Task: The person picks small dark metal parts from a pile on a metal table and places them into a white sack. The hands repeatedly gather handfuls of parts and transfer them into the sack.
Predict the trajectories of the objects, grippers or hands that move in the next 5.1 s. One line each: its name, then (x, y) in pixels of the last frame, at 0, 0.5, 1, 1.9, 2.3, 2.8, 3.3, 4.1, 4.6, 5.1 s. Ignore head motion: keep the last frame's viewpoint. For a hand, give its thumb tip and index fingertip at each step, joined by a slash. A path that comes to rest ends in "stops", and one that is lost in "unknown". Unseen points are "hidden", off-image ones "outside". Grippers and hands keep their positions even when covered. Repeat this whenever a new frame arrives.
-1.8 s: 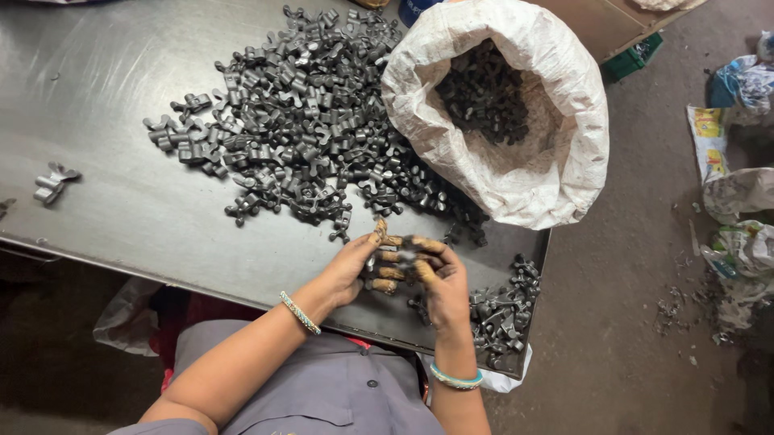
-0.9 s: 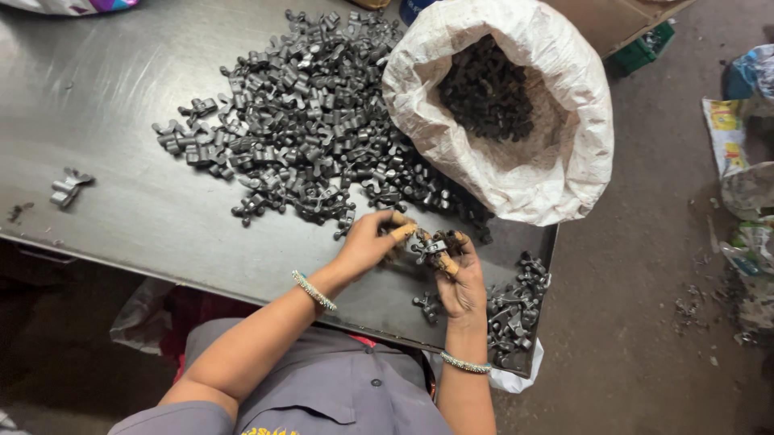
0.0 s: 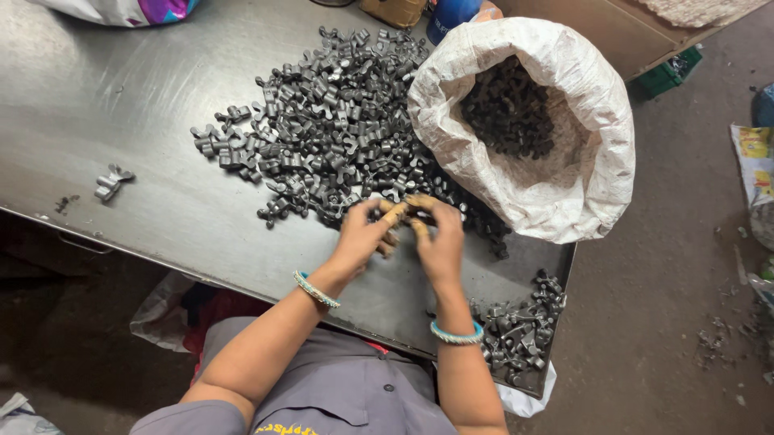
handful of dark metal parts: (385, 227) hidden hidden (354, 237) (378, 254) (375, 255) (338, 245) (377, 240) (371, 242) (400, 249)
left hand: (409, 204)/(408, 208) (386, 189)/(397, 169) (387, 213)/(398, 200) (370, 204)/(381, 207) (395, 221)/(405, 227) (388, 213)/(402, 229) (365, 234)/(368, 217) (384, 202)/(402, 209) (382, 207)/(400, 210) (408, 213)/(427, 220)
right hand: (410, 214)/(416, 191) (405, 254)/(419, 236) (434, 251)/(431, 240) (401, 263)/(417, 240) (426, 250)/(432, 231) (411, 242)/(414, 229) (403, 243)/(417, 225) (415, 226)/(418, 214) (440, 242)/(454, 222) (445, 236)/(443, 222)

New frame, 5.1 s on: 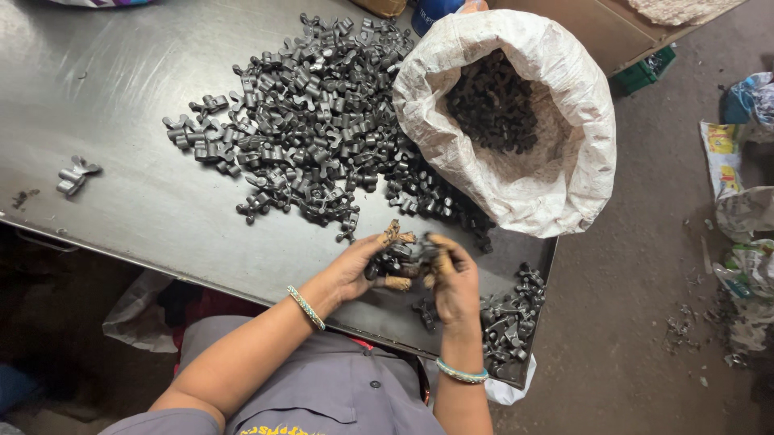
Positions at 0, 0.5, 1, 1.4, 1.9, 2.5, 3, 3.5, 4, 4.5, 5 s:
handful of dark metal parts: (392, 260) (515, 144) hidden hidden hidden hidden hidden hidden hidden hidden hidden
handful of dark metal parts: hidden hidden (450, 231) (366, 242) (349, 240) (341, 239) (332, 242) (309, 240) (291, 242) (297, 240) (306, 218)
left hand: (400, 223)/(419, 228) (521, 100)/(532, 98) (458, 190)/(459, 171) (351, 239)/(353, 201) (338, 234)/(345, 205) (335, 239)/(338, 210) (333, 246)/(343, 222) (324, 205)/(339, 217) (321, 231)/(322, 232) (318, 219)/(324, 222) (324, 178)/(338, 193)
right hand: (437, 244)/(435, 230) (472, 197)/(493, 170) (445, 231)/(455, 211) (371, 245)/(386, 226) (360, 250)/(371, 230) (361, 244)/(376, 224) (365, 230)/(360, 227) (374, 232)/(375, 210) (373, 235)/(367, 212) (370, 222)/(381, 199) (369, 214)/(381, 197)

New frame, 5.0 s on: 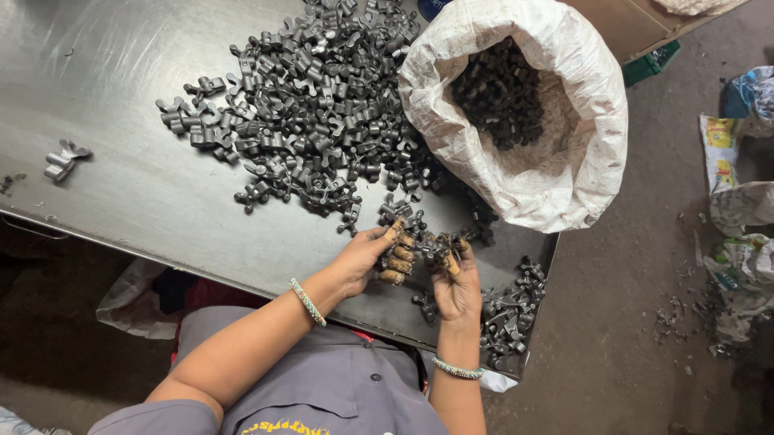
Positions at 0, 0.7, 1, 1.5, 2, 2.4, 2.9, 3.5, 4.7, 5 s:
handful of dark metal parts: (388, 255) (390, 262) (373, 259) (385, 272) (373, 265) (371, 269) (385, 275) hidden hidden hidden
handful of dark metal parts: hidden hidden hidden hidden hidden hidden hidden hidden (338, 284) (308, 253)
left hand: (410, 213)/(422, 228) (407, 215)/(421, 231) (388, 211)/(405, 225) (401, 230)/(422, 241) (390, 218)/(412, 236) (394, 222)/(418, 239) (399, 230)/(415, 242) (493, 190)/(497, 175) (370, 259)/(373, 262) (338, 253)/(332, 221)
right hand: (450, 248)/(460, 229) (437, 254)/(456, 234) (422, 257)/(445, 239) (435, 266)/(436, 249) (440, 249)/(456, 231) (448, 249)/(445, 234) (416, 252)/(424, 244) (436, 246)/(447, 217) (390, 267)/(411, 248) (398, 260)/(416, 242)

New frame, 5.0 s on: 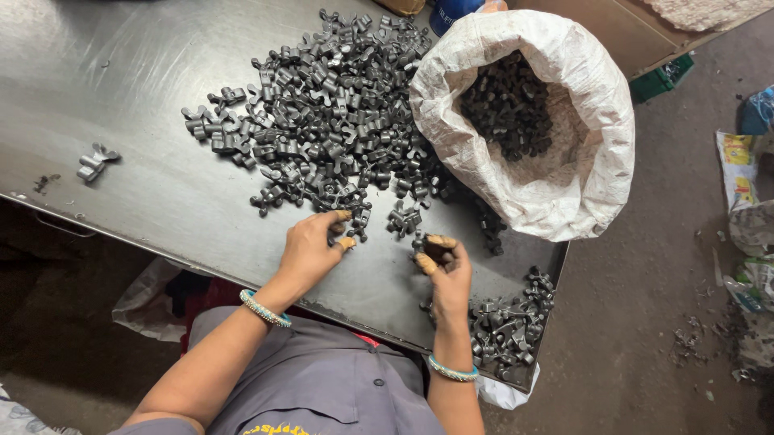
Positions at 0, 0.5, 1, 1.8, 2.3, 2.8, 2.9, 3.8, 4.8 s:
handful of dark metal parts: (333, 234) (362, 237) (368, 240) (370, 261) (344, 237) (369, 249) (368, 250) (369, 260) hidden
left hand: (360, 235)/(355, 205) (399, 226)/(394, 219) (408, 229)/(404, 215) (380, 207)/(417, 237) (361, 197)/(372, 204) (390, 211)/(401, 217) (389, 214)/(399, 218) (385, 220)/(402, 226) (319, 196)/(312, 174)
right hand: (415, 247)/(432, 230) (442, 251)/(436, 239) (407, 241)/(420, 214) (432, 245)/(423, 236) (386, 232)/(392, 211) (424, 242)/(443, 230) (428, 245)/(444, 233) (410, 259)/(421, 250) (567, 288)/(577, 289)

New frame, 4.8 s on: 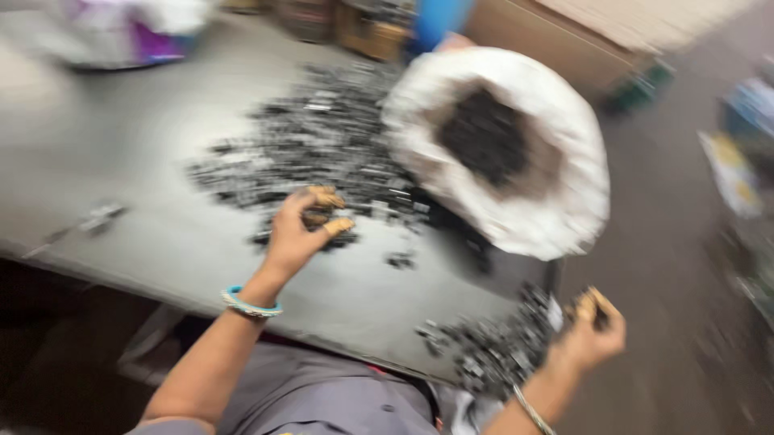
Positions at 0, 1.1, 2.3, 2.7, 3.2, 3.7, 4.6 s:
large pile of dark metal parts: (324, 155) (363, 123) (388, 173) (381, 183) (388, 157) stops
handful of dark metal parts: hidden hidden hidden hidden hidden (426, 275) (413, 294)
left hand: (354, 218)/(345, 199) (295, 213)/(245, 140) (419, 276)/(404, 196) (428, 289)/(399, 202) (433, 266)/(416, 223) (457, 267)/(454, 251) (436, 261)/(445, 260)
right hand: (587, 290)/(598, 290) (258, 193)/(234, 148) (450, 269)/(470, 242) (451, 287)/(454, 271) (458, 273)/(481, 255) (494, 274)/(489, 260) (453, 280)/(465, 261)

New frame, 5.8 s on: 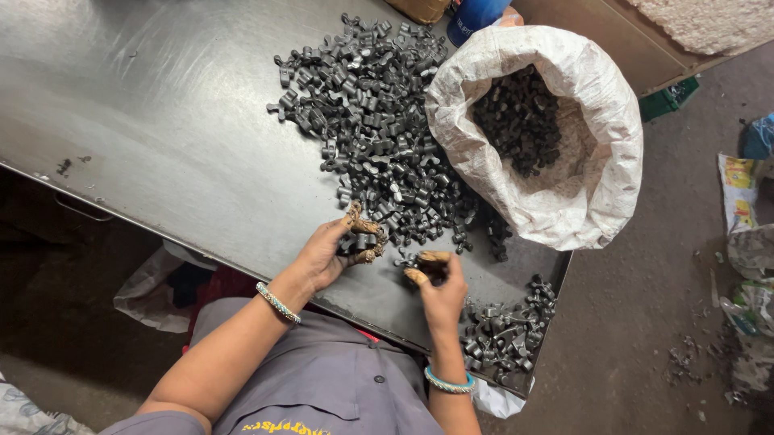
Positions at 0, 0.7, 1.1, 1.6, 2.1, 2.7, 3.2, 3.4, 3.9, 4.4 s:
handful of dark metal parts: (357, 242) (352, 245) (364, 247) (374, 263) (367, 252) (382, 261) (390, 262) (386, 252) (390, 256) (395, 258)
small dark metal part: (411, 265) (631, 308) hidden hidden hidden hidden hidden hidden hidden hidden
left hand: (363, 196)/(379, 208) (364, 207)/(378, 217) (376, 209)/(392, 223) (389, 232)/(404, 238) (379, 216)/(394, 222) (398, 226)/(419, 236) (401, 223)/(421, 238) (392, 213)/(413, 230) (399, 219)/(419, 231) (404, 223)/(424, 232)
right hand: (409, 265)/(426, 252) (638, 315)/(658, 310) (493, 257)/(505, 248) (409, 247)/(425, 223) (411, 267)/(428, 246) (461, 259)/(458, 247) (430, 249)/(453, 232) (426, 256)/(439, 242) (449, 266)/(455, 255) (455, 236)/(476, 225)

